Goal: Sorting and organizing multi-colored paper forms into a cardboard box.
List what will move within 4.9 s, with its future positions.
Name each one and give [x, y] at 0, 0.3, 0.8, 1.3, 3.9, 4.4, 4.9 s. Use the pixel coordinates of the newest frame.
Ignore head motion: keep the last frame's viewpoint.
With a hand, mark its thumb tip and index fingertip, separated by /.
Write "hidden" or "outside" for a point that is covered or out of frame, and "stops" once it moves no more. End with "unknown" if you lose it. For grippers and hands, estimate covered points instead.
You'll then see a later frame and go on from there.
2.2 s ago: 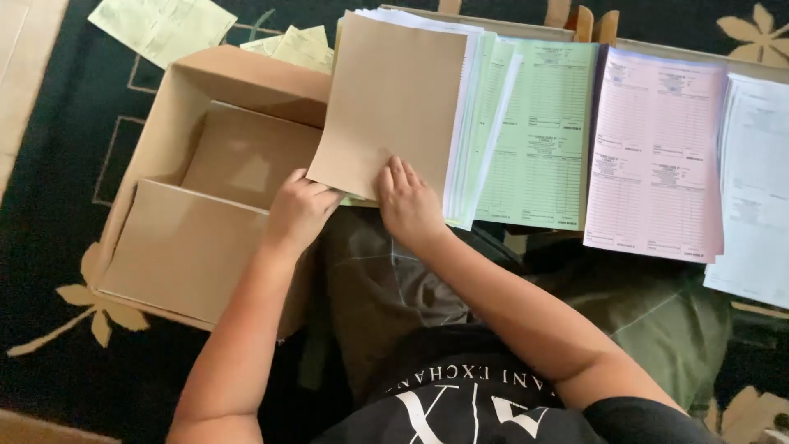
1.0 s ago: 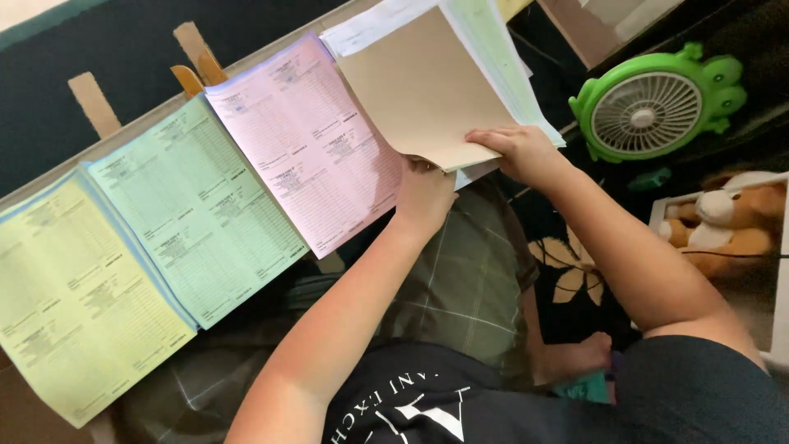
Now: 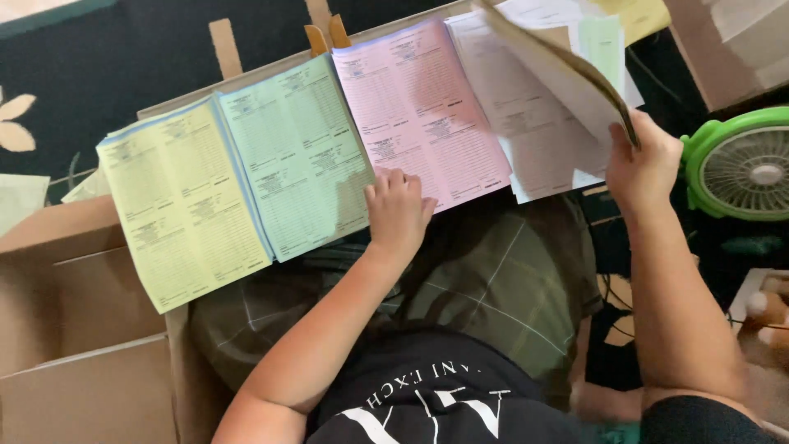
bundle of forms with brown cover: [565, 68] [423, 90] [407, 127] [381, 94] hidden [285, 161] [284, 166]
left hand: [434, 200]/[415, 188] [421, 222]/[403, 207] [406, 214]/[410, 218] [306, 255]/[292, 234] [314, 264]/[298, 235] [295, 254]/[291, 251] [279, 249]/[280, 259]
right hand: [616, 122]/[617, 105] [465, 152]/[444, 139] [447, 209]/[428, 187] [428, 146]/[418, 129] unknown

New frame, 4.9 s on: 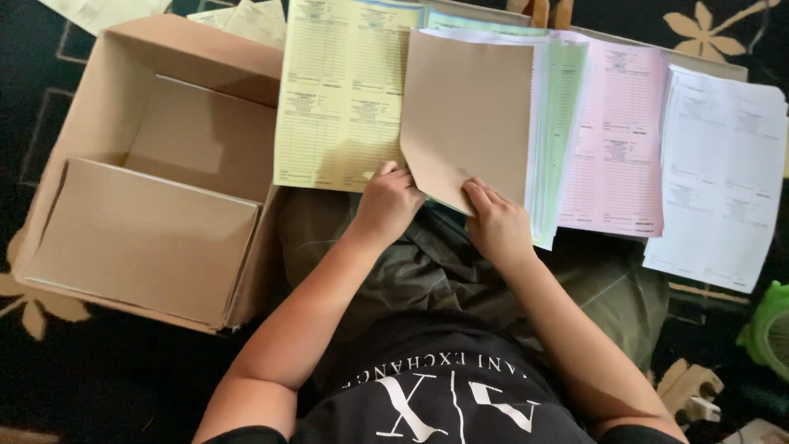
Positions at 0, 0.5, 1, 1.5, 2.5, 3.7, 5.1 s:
bundle of forms with brown cover: [475, 117] [509, 66] [335, 89] [335, 82] [357, 76] [743, 193] [620, 140]
left hand: [424, 190]/[418, 199] [320, 185]/[312, 156] [303, 193]/[292, 191] [297, 202]/[296, 178] [305, 145]/[308, 139] [661, 268]/[673, 261] [559, 234]/[565, 211]
right hand: [475, 212]/[464, 190] [524, 114]/[535, 128] [339, 169]/[333, 164] [344, 171]/[336, 165] [349, 153]/[346, 142] [719, 278]/[720, 252] [609, 232]/[599, 208]

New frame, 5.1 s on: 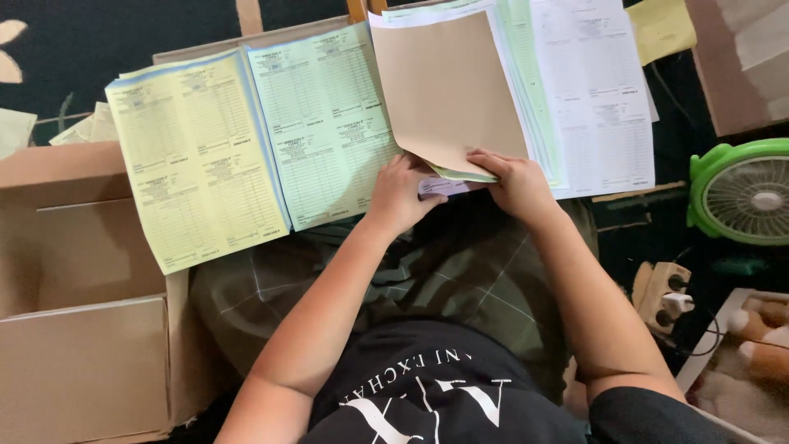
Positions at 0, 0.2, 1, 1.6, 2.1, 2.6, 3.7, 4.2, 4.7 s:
bundle of forms with brown cover: [454, 92] [450, 90] [455, 93] [454, 93] [324, 77] [319, 112] [323, 104] [174, 136] [191, 147]
left hand: [441, 202]/[438, 178] [448, 202]/[439, 179] [442, 192]/[438, 186] [437, 178]/[436, 182] [324, 225]/[316, 206] [313, 228]/[306, 218] [257, 210]/[247, 200] [199, 265]/[186, 248] [194, 264]/[186, 263]
right hand: [490, 180]/[469, 162] [488, 180]/[468, 161] [487, 183]/[467, 163] [484, 180]/[467, 158] [378, 137]/[355, 122] [363, 194]/[342, 180] [364, 167]/[370, 159] [209, 193]/[197, 195] [237, 220]/[228, 218]

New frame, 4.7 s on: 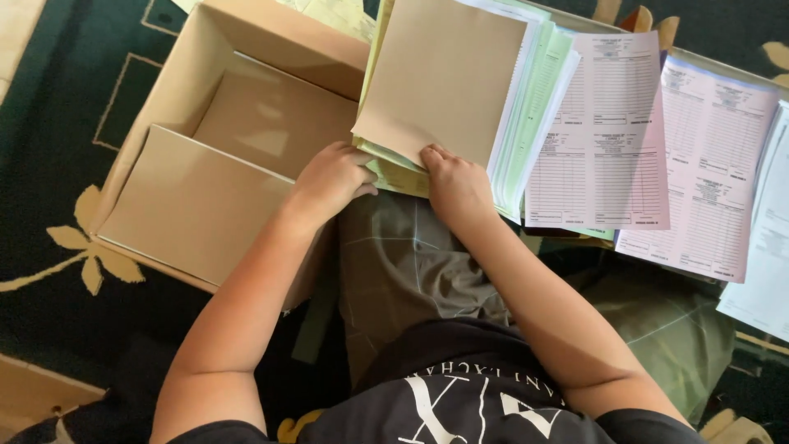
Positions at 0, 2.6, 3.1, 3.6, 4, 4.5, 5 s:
bundle of forms with brown cover: [446, 86] hidden outside outside outside outside outside
left hand: [378, 189]/[370, 183] [509, 227]/[540, 203] [537, 248]/[554, 219] [740, 324]/[773, 297] outside [755, 310]/[744, 311] [760, 311]/[746, 314]

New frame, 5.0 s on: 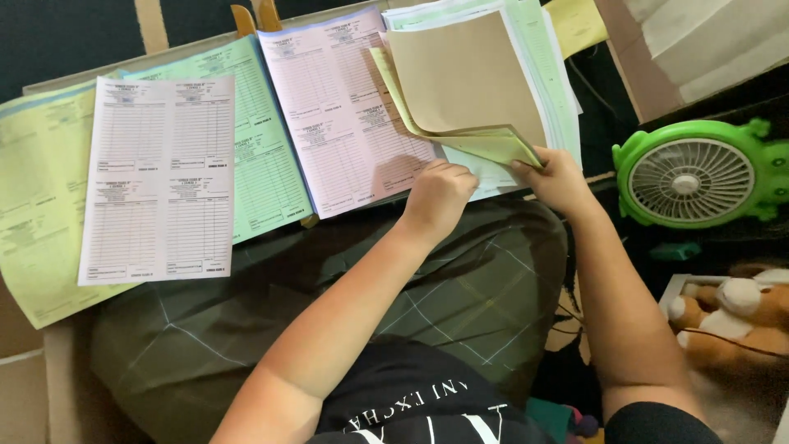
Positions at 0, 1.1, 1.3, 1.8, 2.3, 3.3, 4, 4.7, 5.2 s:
bundle of forms with brown cover: [469, 84] [483, 42] [332, 31] [170, 185] [216, 132] [197, 147] [181, 159] outside [15, 216]
pink form sheet: [160, 179] [178, 184] [201, 178] hidden hidden hidden hidden hidden hidden
left hand: [474, 185]/[468, 194] [221, 260]/[221, 245] [236, 257]/[236, 247] [177, 273]/[186, 282] [190, 252]/[170, 241] [210, 259]/[200, 250] [177, 249]/[184, 256] [89, 312]/[60, 284] [52, 316]/[57, 312]
right hand: [516, 165]/[514, 156] [542, 100]/[544, 124] [408, 94]/[377, 66] [250, 245]/[239, 220] [256, 166]/[278, 168] [264, 219]/[242, 206] [258, 232]/[230, 210] [103, 158]/[71, 134] [107, 264]/[91, 259]

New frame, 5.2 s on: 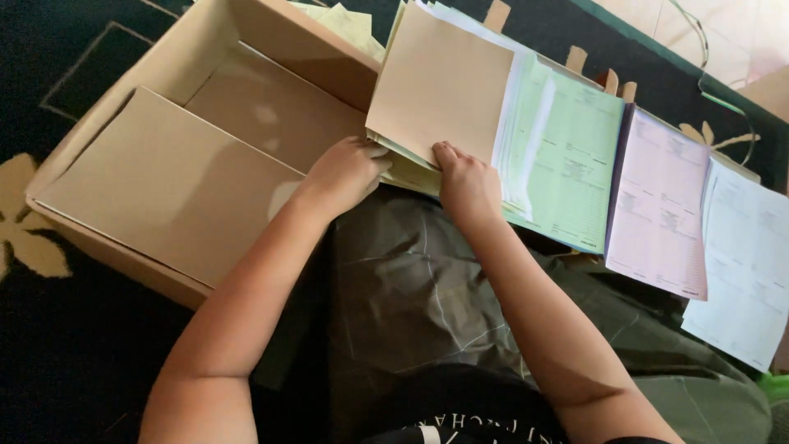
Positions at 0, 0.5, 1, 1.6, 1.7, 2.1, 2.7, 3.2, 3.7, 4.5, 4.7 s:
bundle of forms with brown cover: [446, 96] [514, 79] outside [775, 277] [771, 278] [768, 281] [783, 282] [742, 193] [678, 206] [683, 198] [685, 183]
left hand: [381, 173]/[381, 173] [494, 154]/[502, 142] [699, 343]/[730, 318] [686, 332]/[701, 315] [684, 329]/[694, 313] [694, 336]/[695, 314] [746, 323]/[735, 327] [616, 277]/[626, 256] [606, 263]/[596, 268] [652, 262]/[642, 263] [580, 228]/[583, 206]
right hand: [449, 171]/[438, 157] [518, 137]/[509, 141] outside [759, 353]/[762, 327] [757, 358]/[762, 329] [754, 353]/[757, 329] [749, 346]/[752, 325] [734, 263]/[734, 238] [672, 294]/[661, 256] [651, 288]/[650, 254] [704, 262]/[705, 264]

